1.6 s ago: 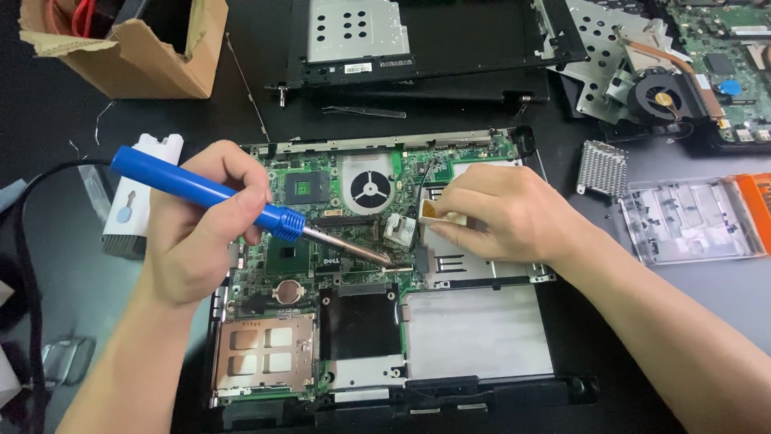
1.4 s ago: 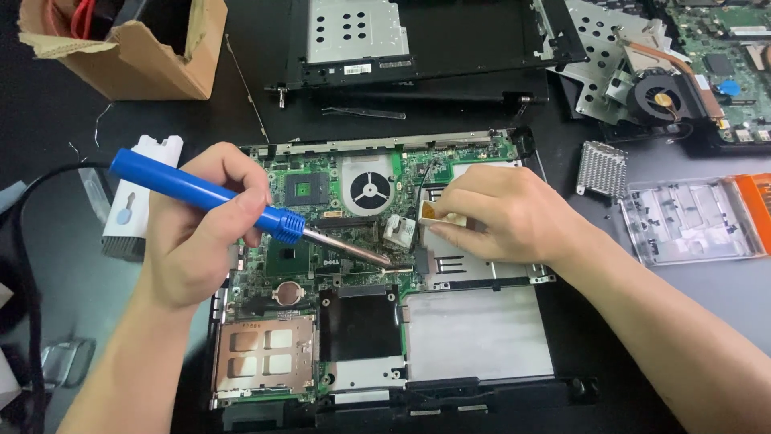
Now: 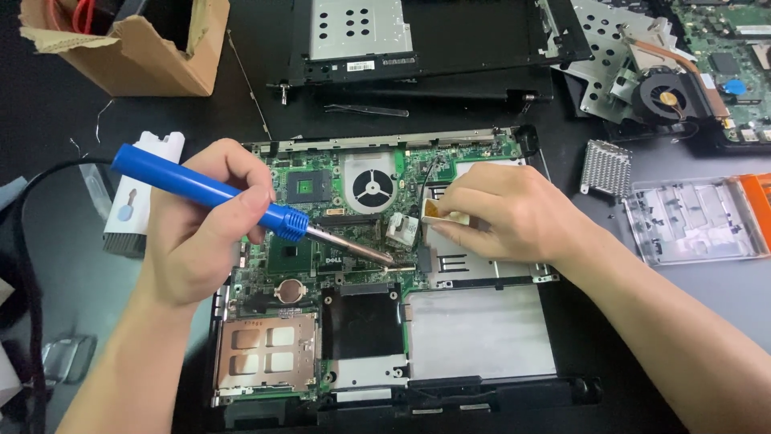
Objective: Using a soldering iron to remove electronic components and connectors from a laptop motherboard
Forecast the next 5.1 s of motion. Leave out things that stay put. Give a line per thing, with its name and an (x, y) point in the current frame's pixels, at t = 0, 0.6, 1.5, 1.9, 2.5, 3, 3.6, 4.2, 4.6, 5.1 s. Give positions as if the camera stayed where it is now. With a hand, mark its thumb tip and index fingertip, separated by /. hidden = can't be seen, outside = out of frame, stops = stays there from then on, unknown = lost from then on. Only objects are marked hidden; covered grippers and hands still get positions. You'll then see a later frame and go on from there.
blue-handled soldering iron: (286, 222) (286, 224) (287, 222) (287, 222) (288, 225) (268, 213) (279, 205) (290, 204) (277, 205) (280, 208)
left hand: (264, 189)/(271, 204) (267, 190)/(270, 206) (268, 191)/(272, 206) (267, 191)/(274, 207) (268, 192)/(270, 211) (236, 173)/(249, 193) (240, 176)/(273, 184) (257, 182)/(279, 187) (228, 182)/(261, 185) (233, 189)/(263, 191)
right hand: (436, 224)/(443, 214) (436, 224)/(442, 212) (435, 223)/(442, 213) (434, 226)/(442, 214) (436, 217)/(448, 211) (436, 224)/(448, 219) (430, 235)/(430, 224) (433, 232)/(442, 214) (438, 226)/(462, 205) (434, 236)/(466, 218)

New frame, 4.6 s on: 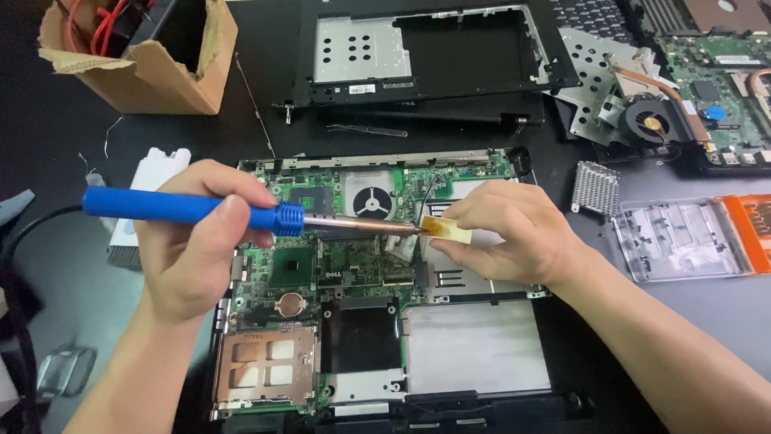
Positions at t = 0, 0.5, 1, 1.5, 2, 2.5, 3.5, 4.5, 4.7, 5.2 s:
blue-handled soldering iron: (283, 219) (286, 222) (283, 225) (277, 224) (282, 227) (289, 229) (265, 241) (294, 256) (295, 257) (287, 254)
small white box of rosin flux: (445, 230) (443, 237) (441, 241) (442, 241) (440, 241) (439, 242) (474, 172) (463, 167) stops
left hand: (238, 197)/(269, 201) (243, 204)/(270, 206) (240, 202)/(268, 207) (233, 200)/(261, 202) (239, 205)/(267, 206) (251, 207)/(277, 208) (222, 209)/(252, 216) (265, 224)/(284, 235) (267, 226)/(286, 237) (255, 219)/(277, 230)
right hand: (436, 241)/(459, 221) (433, 250)/(463, 233) (431, 259)/(466, 245) (432, 259)/(468, 246) (431, 262)/(465, 245) (429, 260)/(464, 247) (456, 182)/(509, 159) (462, 179)/(495, 148) stops

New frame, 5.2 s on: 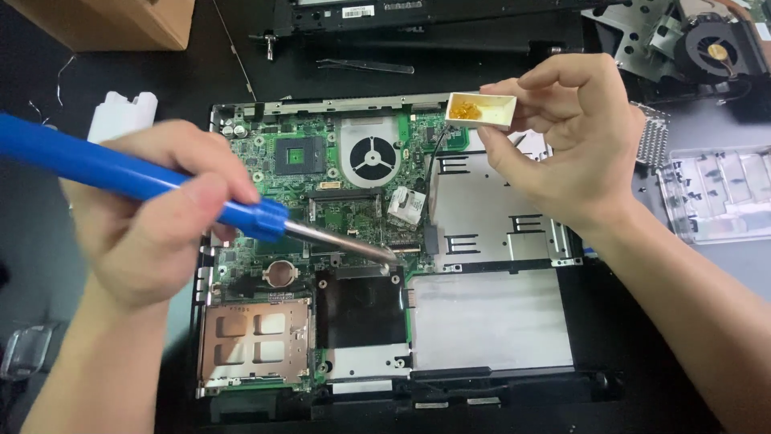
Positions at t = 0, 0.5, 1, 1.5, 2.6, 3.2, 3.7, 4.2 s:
blue-handled soldering iron: (263, 221) (142, 194) (161, 205) (168, 206) (170, 206) (123, 191) (77, 168) (10, 95)
small white box of rosin flux: (481, 111) (480, 110) (479, 111) (478, 113) (476, 115) (458, 166) (478, 200) (478, 200)
left hand: (217, 176)/(248, 190) (71, 134)/(114, 167) (107, 160)/(143, 169) (115, 162)/(151, 171) (119, 160)/(147, 172) (56, 146)/(94, 164) outside/(47, 134) outside
right hand: (480, 125)/(529, 85) (478, 126)/(530, 89) (476, 127)/(528, 89) (477, 128)/(525, 93) (475, 130)/(524, 92) (470, 176)/(507, 195) (564, 124)/(589, 142) (517, 86)/(513, 66)

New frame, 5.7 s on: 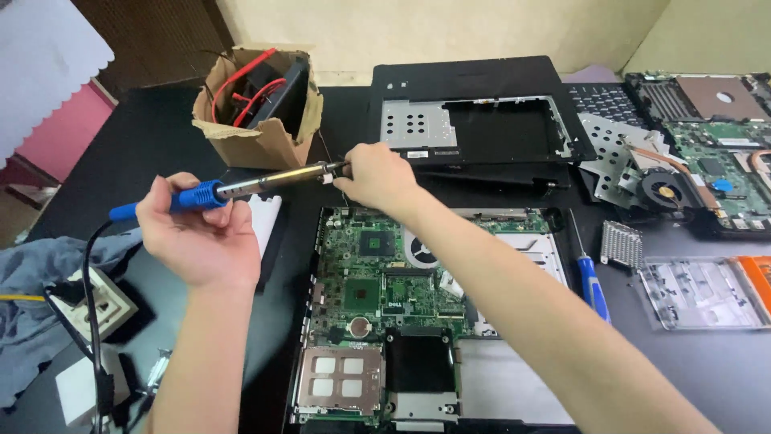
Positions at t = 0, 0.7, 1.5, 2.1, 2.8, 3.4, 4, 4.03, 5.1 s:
blue-handled soldering iron: (205, 195) (201, 197) (265, 211) (288, 220) (343, 259) (352, 259) (340, 255) (340, 255) (354, 261)
metal tweezers: hidden hidden (541, 242) (451, 286) (443, 311) stops
left hand: (163, 183)/(192, 192) (176, 194)/(187, 197) (236, 193)/(258, 205) (253, 197)/(274, 207) (326, 227)/(338, 240) (336, 226)/(348, 240) (321, 222)/(332, 236) (322, 222)/(332, 236) (339, 227)/(351, 242)
right hand: (339, 181)/(349, 181) (438, 183)/(438, 177) (547, 246)/(538, 234) (462, 302)/(450, 284) (467, 314)/(460, 305) (470, 319)/(459, 306) stops

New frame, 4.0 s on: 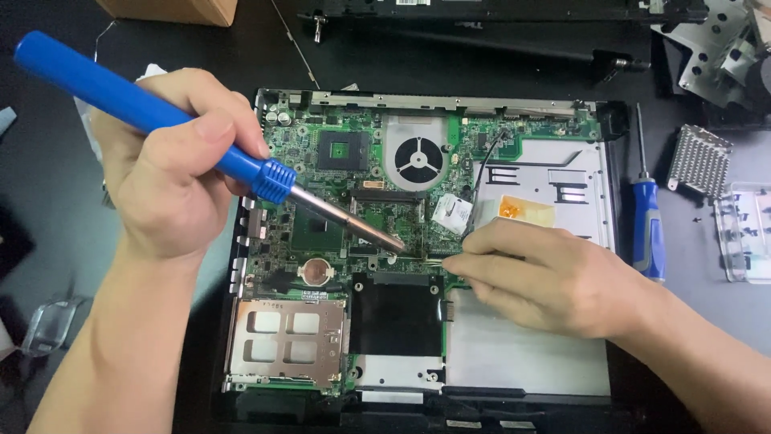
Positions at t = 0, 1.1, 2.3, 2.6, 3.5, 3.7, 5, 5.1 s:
blue-handled soldering iron: (270, 180) (293, 190) (295, 190) (293, 192) (281, 184) (291, 188) stops
left hand: (223, 121)/(254, 145) (258, 130)/(288, 156) (261, 129)/(292, 160) (262, 130)/(293, 161) (244, 123)/(278, 154) (257, 131)/(287, 162) stops

